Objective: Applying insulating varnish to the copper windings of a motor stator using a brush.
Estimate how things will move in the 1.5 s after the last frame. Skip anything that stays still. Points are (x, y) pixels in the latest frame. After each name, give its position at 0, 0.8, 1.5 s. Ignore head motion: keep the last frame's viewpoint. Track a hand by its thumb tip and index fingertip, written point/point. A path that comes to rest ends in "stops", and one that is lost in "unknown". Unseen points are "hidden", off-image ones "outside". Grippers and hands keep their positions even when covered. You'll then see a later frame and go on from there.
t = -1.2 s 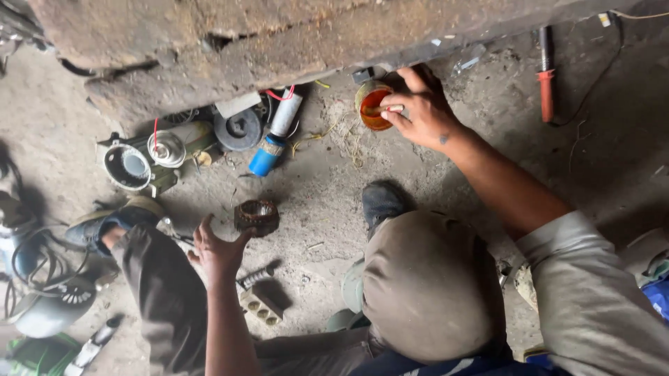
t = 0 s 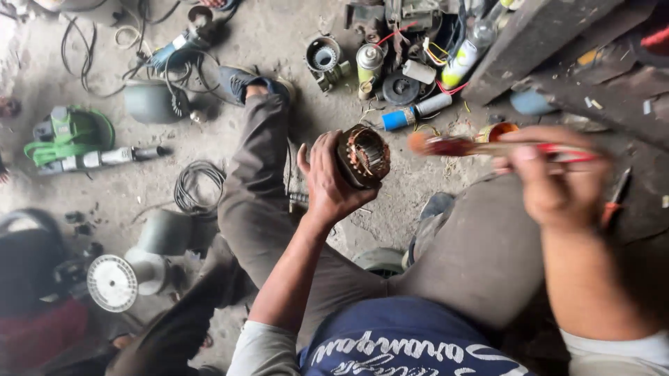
motor stator with copper windings: (364, 157) (335, 186) (336, 208)
red-handled paintbrush: (500, 148) (388, 214) (432, 200)
left hand: (376, 184)/(339, 132) (367, 211)/(307, 164) (356, 245)/(311, 176)
right hand: (524, 155)/(513, 142) (395, 218)/(390, 211) (439, 195)/(433, 194)

